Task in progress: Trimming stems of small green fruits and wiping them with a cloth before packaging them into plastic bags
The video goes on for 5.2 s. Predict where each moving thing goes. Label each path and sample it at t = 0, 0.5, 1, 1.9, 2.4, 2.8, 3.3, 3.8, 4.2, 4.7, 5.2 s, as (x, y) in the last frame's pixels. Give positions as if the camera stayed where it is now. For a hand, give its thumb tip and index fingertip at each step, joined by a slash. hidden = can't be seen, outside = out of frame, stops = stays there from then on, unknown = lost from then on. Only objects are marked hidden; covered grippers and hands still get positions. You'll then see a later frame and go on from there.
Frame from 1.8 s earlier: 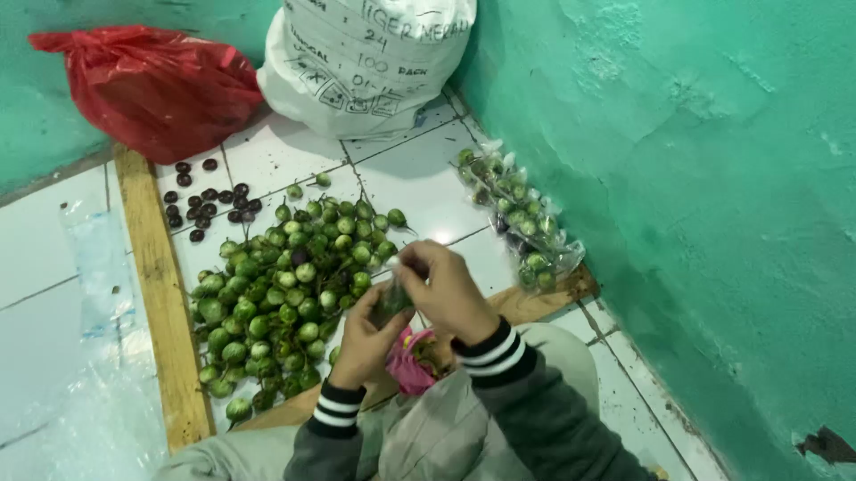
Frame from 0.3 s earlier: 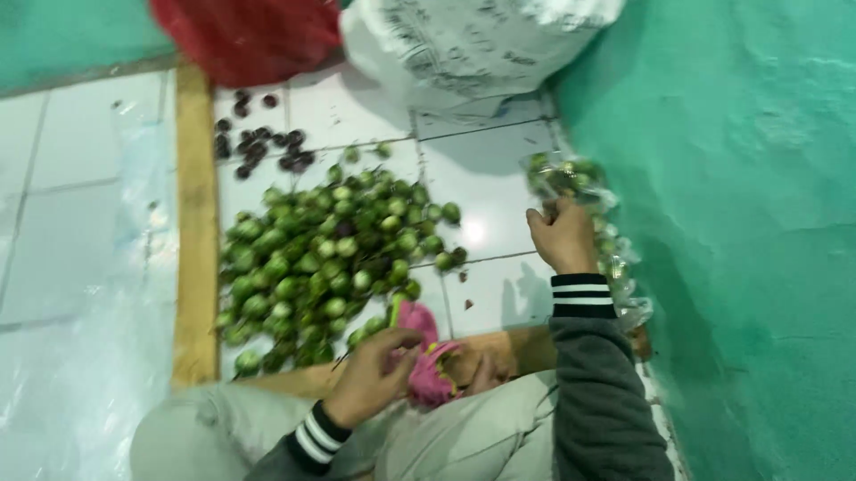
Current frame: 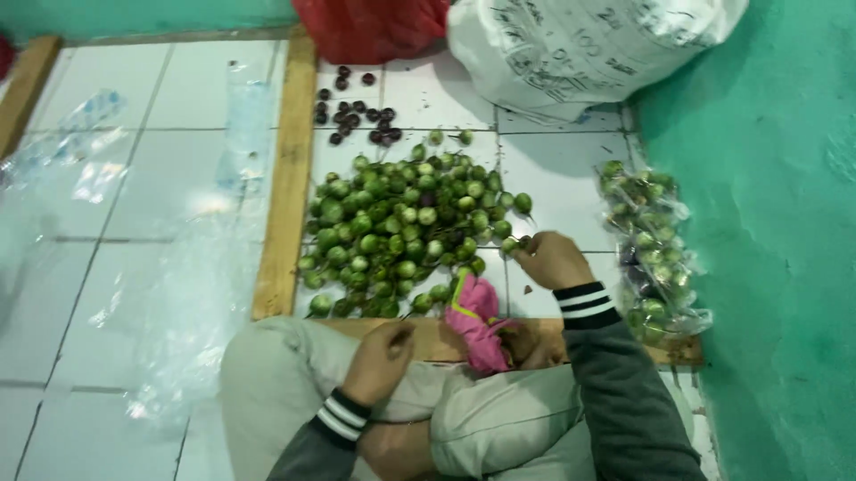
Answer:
pink cloth with yellow trim: (476, 321) (449, 317) (451, 335) (456, 324) (465, 321) (528, 256) (509, 257) (453, 281) (498, 265) (488, 267) (459, 273)
small round green fruit: hidden hidden hidden hidden hidden hidden (444, 291) (449, 277) (455, 262) (448, 261) (441, 260)
left hand: (412, 339)/(415, 327) (405, 362)/(406, 319) (406, 333)/(405, 346) (458, 438)/(444, 426) (452, 418)/(446, 419) (426, 309)/(423, 294) (438, 309)/(441, 285) (459, 292)/(440, 248) (450, 276)/(447, 251) (452, 269)/(455, 265) (445, 272)/(441, 279)
right hand: (513, 251)/(526, 263) (439, 346)/(447, 324) (427, 364)/(453, 351) (470, 339)/(473, 340) (439, 336)/(447, 330) (548, 247)/(536, 238) (514, 227)/(508, 231) (442, 280)/(444, 261) (490, 240)/(485, 237) (485, 258)/(471, 247) (441, 268)/(446, 256)

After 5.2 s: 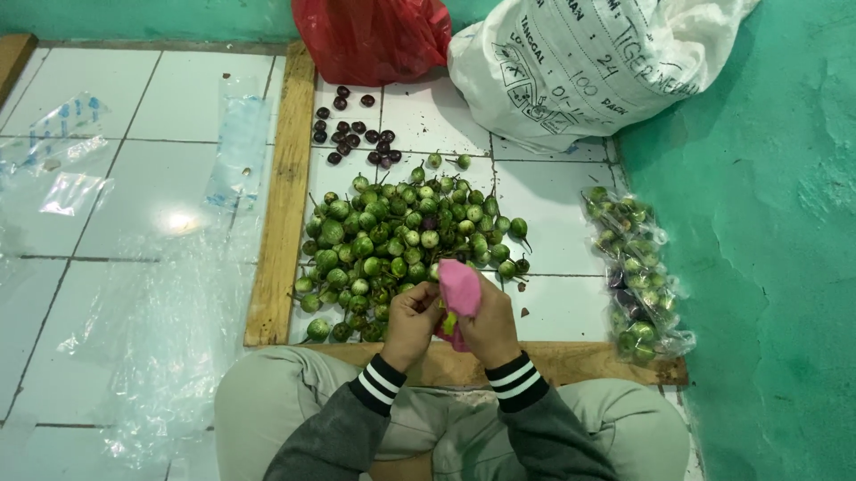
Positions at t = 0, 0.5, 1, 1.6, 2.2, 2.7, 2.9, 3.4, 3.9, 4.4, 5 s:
pink cloth with yellow trim: (459, 294) (485, 280) (459, 295) (468, 275) (486, 278) (464, 299) (466, 297) (487, 287) (473, 298) (464, 296) (486, 288)
left hand: (453, 295)/(450, 301) (429, 274)/(434, 283) (466, 304)/(460, 281) (456, 295)/(433, 271) (446, 303)/(442, 270) (455, 301)/(456, 275) (456, 298)/(456, 280) (456, 300)/(455, 293) (460, 295)/(459, 287) (434, 283)/(442, 286) (439, 289)/(439, 272)
right hand: (453, 291)/(455, 279) (452, 296)/(452, 278) (460, 285)/(451, 284) (486, 273)/(478, 247) (482, 277)/(499, 242) (455, 286)/(449, 295) (462, 286)/(453, 289) (501, 271)/(484, 273) (472, 279)/(463, 293) (450, 291)/(455, 288) (498, 264)/(483, 265)

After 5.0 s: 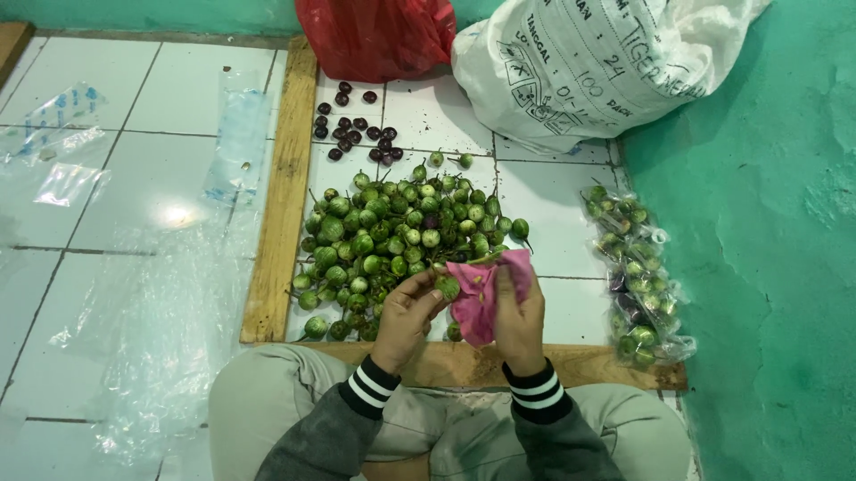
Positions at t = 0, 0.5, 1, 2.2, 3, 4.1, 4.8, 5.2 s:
pink cloth with yellow trim: (487, 290) (479, 299) (555, 270) (558, 266) (542, 275) (476, 300) (481, 295) (492, 296)
small round green fruit: (447, 287) (452, 292) (428, 352) hidden hidden hidden hidden hidden
small round green fruit: hidden hidden hidden hidden (473, 319) hidden hidden (467, 288)
left hand: (439, 289)/(440, 273) (453, 300)/(453, 280) (442, 357)/(430, 343) (458, 325)/(455, 327) (484, 327)/(471, 331) (474, 300)/(479, 275) (476, 301)/(472, 268) (474, 303)/(473, 271)
right hand: (500, 266)/(484, 266) (477, 275)/(468, 284) (589, 240)/(577, 245) (602, 238)/(586, 243) (585, 244)/(571, 251) (454, 295)/(461, 281) (476, 275)/(463, 274) (482, 277)/(473, 283)

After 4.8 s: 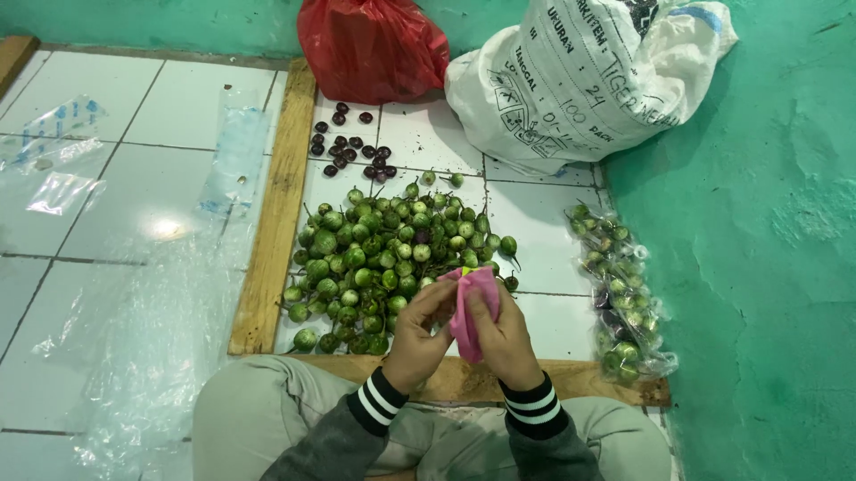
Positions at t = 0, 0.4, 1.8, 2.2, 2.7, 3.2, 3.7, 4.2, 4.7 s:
pink cloth with yellow trim: (473, 306) (484, 307) (479, 311) (478, 310) (482, 296) (472, 308) (461, 308) (514, 292) (522, 292)
small round green fruit: hidden (460, 300) (456, 295) (451, 295) (445, 295) (445, 305) (446, 315) (446, 323) hidden
left hand: (468, 312)/(465, 281) (466, 314)/(466, 283) (458, 310)/(458, 277) (466, 319)/(462, 286) (431, 290)/(445, 285) (445, 297)/(455, 301) (446, 299)/(457, 298) (460, 335)/(447, 315) (459, 370)/(441, 360)
right hand: (469, 286)/(456, 286) (475, 288)/(466, 295) (471, 281)/(463, 308) (459, 293)/(459, 303) (483, 283)/(480, 277) (455, 300)/(461, 301) (443, 308)/(452, 296) (490, 274)/(498, 273) (504, 277)/(511, 278)

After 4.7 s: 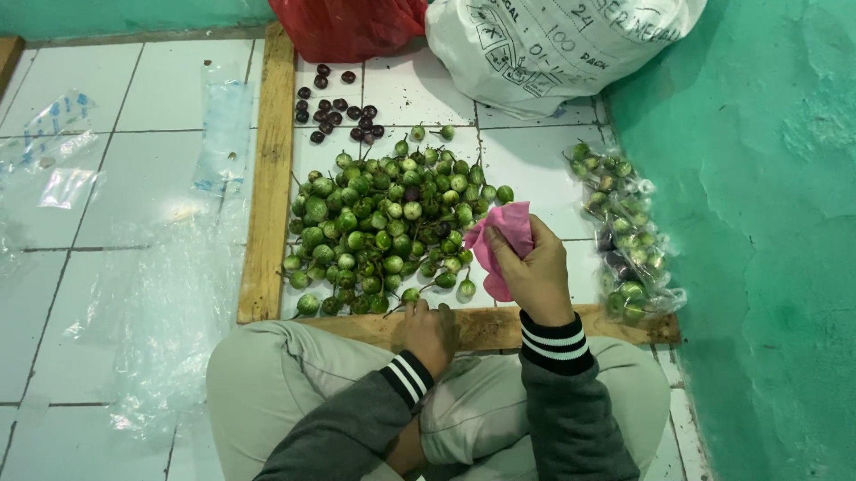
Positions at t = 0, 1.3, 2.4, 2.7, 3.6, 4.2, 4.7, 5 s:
pink cloth with yellow trim: (502, 242) (496, 244) (450, 268) (458, 255) (443, 266) (440, 268) (470, 252) (452, 260)
left hand: (459, 327)/(442, 319) (435, 272)/(440, 268) (436, 261)/(438, 258) (425, 253)/(430, 256) (427, 257)/(430, 266) (424, 255)/(430, 262) (425, 256)/(438, 249) (436, 259)/(434, 232)
right hand: (481, 228)/(490, 229) (477, 231)/(487, 231) (437, 250)/(442, 265) (458, 226)/(445, 238) (424, 252)/(434, 260) (419, 263)/(425, 252) (479, 228)/(468, 246) (450, 229)/(433, 245)

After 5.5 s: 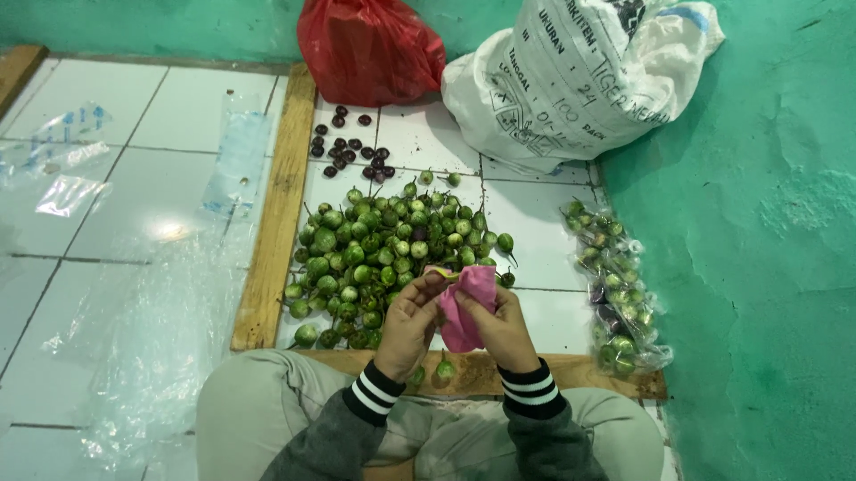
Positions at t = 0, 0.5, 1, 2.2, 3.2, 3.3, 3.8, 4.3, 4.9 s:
pink cloth with yellow trim: (467, 305) (477, 299) (471, 299) (468, 311) (475, 299) (473, 299) (448, 306) (422, 310) (373, 318)
small round green fruit: (452, 298) (451, 298) (450, 291) hidden hidden hidden hidden (389, 384) hidden
left hand: (444, 296)/(440, 279) (445, 295)/(447, 284) (462, 305)/(452, 279) (452, 315)/(451, 280) (402, 348)/(401, 352) (398, 354)/(396, 355) (402, 368)/(395, 368) (382, 344)/(372, 336) (133, 355)/(104, 359)
right hand: (450, 291)/(455, 293) (464, 282)/(463, 290) (472, 276)/(464, 281) (448, 291)/(453, 309) (451, 293)/(468, 287) (449, 295)/(466, 283) (442, 309)/(467, 284) (421, 332)/(431, 310) (210, 342)/(215, 334)

